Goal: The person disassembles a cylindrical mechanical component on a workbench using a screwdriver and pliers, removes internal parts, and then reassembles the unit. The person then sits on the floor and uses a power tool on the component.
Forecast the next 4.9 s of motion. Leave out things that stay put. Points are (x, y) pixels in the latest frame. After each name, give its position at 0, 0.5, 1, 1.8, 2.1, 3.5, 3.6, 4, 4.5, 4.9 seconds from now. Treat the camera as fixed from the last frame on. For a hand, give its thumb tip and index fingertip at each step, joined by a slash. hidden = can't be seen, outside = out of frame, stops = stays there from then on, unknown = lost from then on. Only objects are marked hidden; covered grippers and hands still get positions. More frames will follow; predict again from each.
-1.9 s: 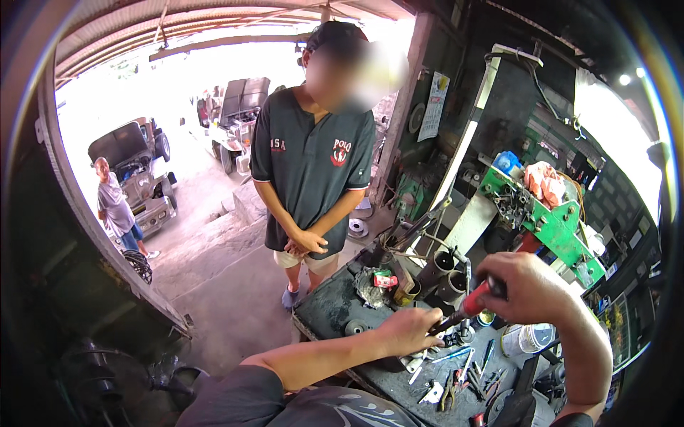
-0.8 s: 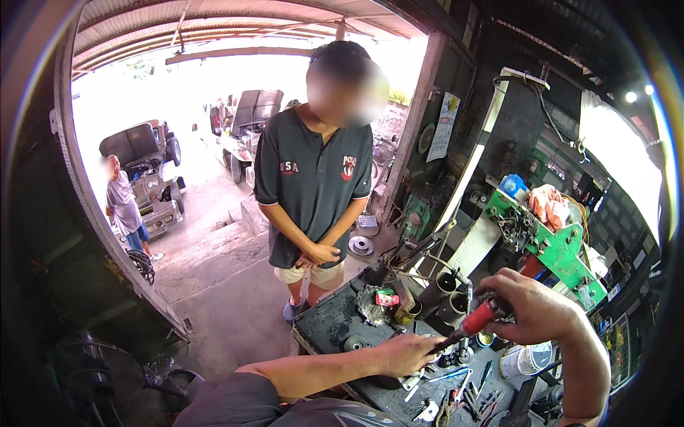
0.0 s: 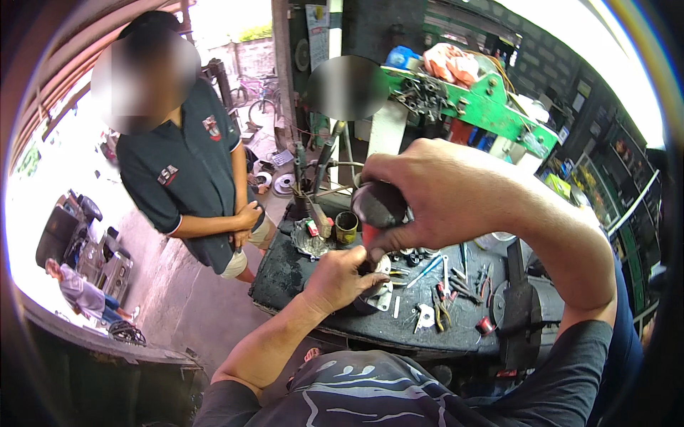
red-handled impact screwdriver: (374, 226) (384, 218) (386, 221) (419, 202) (397, 203) (399, 196) (398, 210) (395, 206) (376, 198) (385, 192)
cylindrical metal starter motor: (372, 290) (379, 286) (377, 294) (378, 271) (379, 272) (377, 274) stops
left hand: (385, 278)/(365, 265) (390, 275)/(375, 259) (392, 273)/(379, 258) (389, 287)/(371, 240) (390, 290)/(375, 243) (388, 290)/(369, 243) (388, 292)/(367, 238) (387, 234)/(381, 222) (388, 233)/(379, 219) (390, 235)/(384, 214)
right hand: (395, 244)/(374, 187) (365, 230)/(373, 151) (371, 224)/(403, 146) (447, 207)/(397, 137) (386, 187)/(384, 153) (391, 168)/(397, 134) (393, 197)/(380, 168) (390, 190)/(405, 178) (388, 201)/(364, 164) (387, 190)/(373, 167)

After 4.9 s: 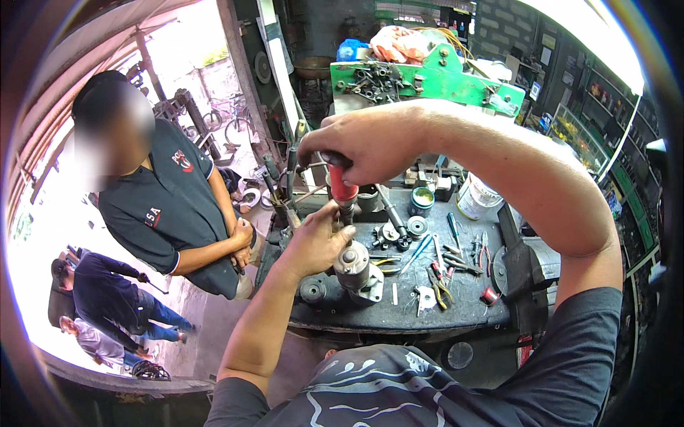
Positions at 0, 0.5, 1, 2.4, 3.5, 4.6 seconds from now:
right hand: (335, 184)/(322, 165) (339, 182)/(339, 153) (352, 185)/(325, 149) (356, 189)/(325, 153) (332, 182)/(294, 140) (308, 195)/(319, 151)

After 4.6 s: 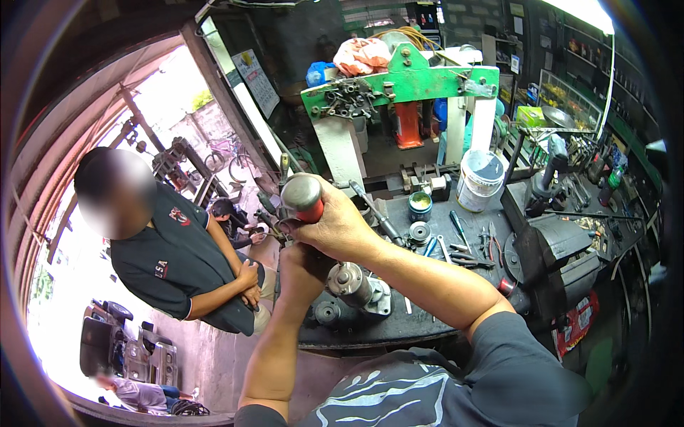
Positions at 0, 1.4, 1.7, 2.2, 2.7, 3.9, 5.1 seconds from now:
red-handled impact screwdriver: (307, 211) (452, 220) (482, 239) (477, 245) (469, 252) stops
blue and black screwdriver: (457, 225) (457, 225) (457, 225) (451, 219) (453, 190) (319, 240) (297, 286)
cylindrical metal starter motor: (356, 286) (356, 287) (357, 287) (362, 284) (358, 286) (364, 294) (368, 263)
left hand: (335, 251)/(333, 235) (337, 272)/(332, 259) (336, 269)/(326, 262) (336, 270)/(321, 265) (341, 300)/(328, 294) (364, 284)/(358, 272) (378, 275)/(368, 272)
right hand: (286, 230)/(289, 187) (448, 234)/(455, 236) (489, 250)/(491, 242) (453, 224)/(454, 216) (451, 196)/(451, 175) (327, 231)/(324, 225) (320, 227)/(332, 234)

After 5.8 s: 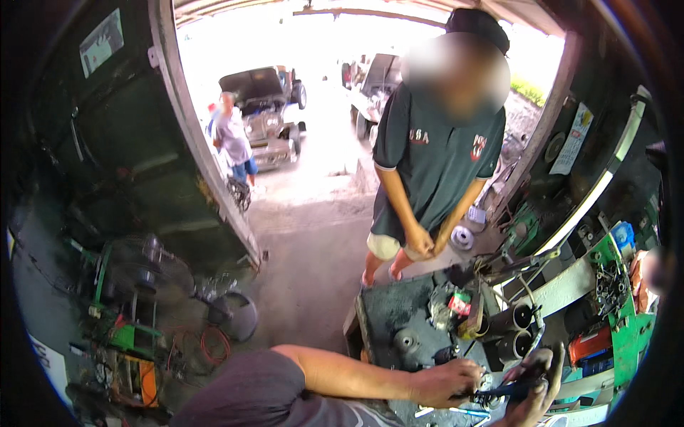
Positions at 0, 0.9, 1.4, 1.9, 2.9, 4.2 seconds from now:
cylindrical metal starter motor: (476, 391) (437, 395) (441, 397) (451, 399) (451, 401) (445, 403)
left hand: (464, 401)/(470, 391) (470, 394)/(478, 381) (461, 391)/(472, 383) (470, 383)/(476, 384) (468, 390)/(471, 383) (466, 396)/(469, 387)
right hand: (553, 378)/(551, 348) (511, 400)/(532, 383) (508, 388)/(525, 383) (508, 388)/(528, 368) (498, 395)/(510, 373) (500, 392)/(516, 376)

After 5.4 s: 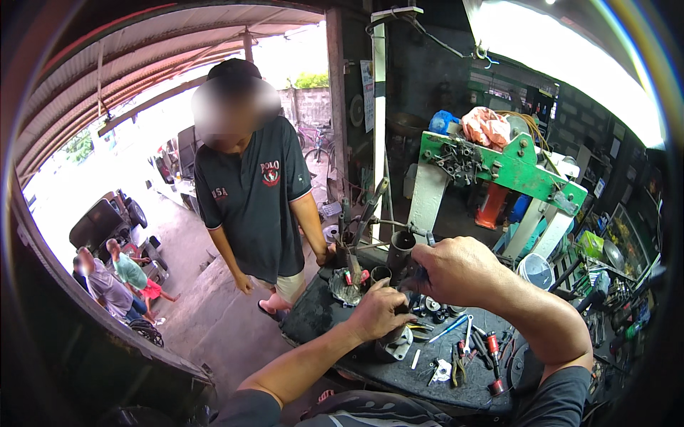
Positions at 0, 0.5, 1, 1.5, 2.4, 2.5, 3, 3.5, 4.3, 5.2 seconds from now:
blue and black screwdriver: (417, 280) (423, 293) (491, 315) (409, 303) (380, 269) (377, 268) (371, 254) (368, 248) (359, 248) (383, 279)
cylindrical metal starter motor: (393, 341) (393, 342) (392, 324) (392, 324) (397, 325) (397, 326) (397, 329) (401, 329) (402, 331) (392, 325)
left hand: (408, 320)/(402, 310) (406, 320)/(403, 309) (326, 282)/(324, 279) (322, 327)/(321, 323) (386, 322)/(387, 310) (387, 325)/(388, 308) (396, 346)/(394, 309) (396, 348)/(394, 308) (397, 351)/(396, 312) (384, 303)/(387, 295)
right hand: (421, 290)/(424, 268) (433, 297)/(413, 275) (504, 319)/(518, 276) (455, 283)/(447, 266) (400, 261)/(400, 255) (387, 261)/(393, 256) (389, 248)/(389, 258) (391, 250)/(377, 264) (381, 254)/(378, 275) (384, 285)/(374, 262)

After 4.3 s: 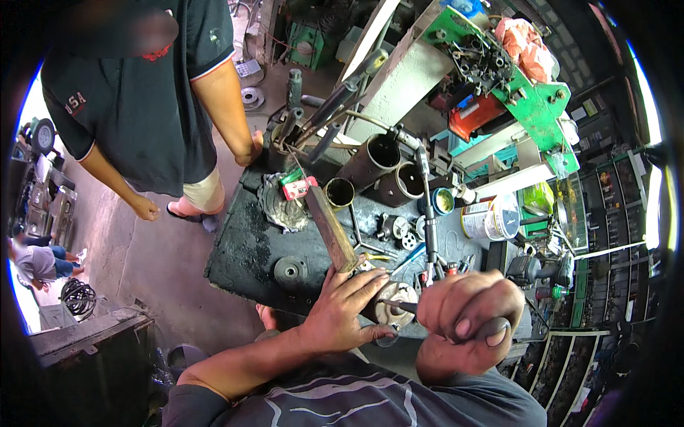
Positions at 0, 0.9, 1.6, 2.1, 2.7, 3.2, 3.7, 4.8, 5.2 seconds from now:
blue and black screwdriver: (438, 316) (435, 321) (429, 297) (425, 302) (558, 287) (437, 296) stops
cylindrical metal starter motor: (392, 304) (378, 297) stops
left hand: (389, 334)/(382, 276) (382, 288)/(386, 274) (384, 282)/(375, 264) (379, 279)/(374, 260) (362, 274)/(356, 268) (245, 260)/(236, 256) (224, 293)/(213, 281) (354, 321)/(328, 291) (359, 317)/(369, 255)
right hand: (503, 365)/(456, 353) (435, 329)/(429, 298) (423, 321)/(426, 271) (429, 320)/(427, 275) (534, 307)/(551, 289) (439, 287)/(442, 284) (455, 297)/(455, 295) (462, 261)/(455, 254) (452, 258)/(457, 258)

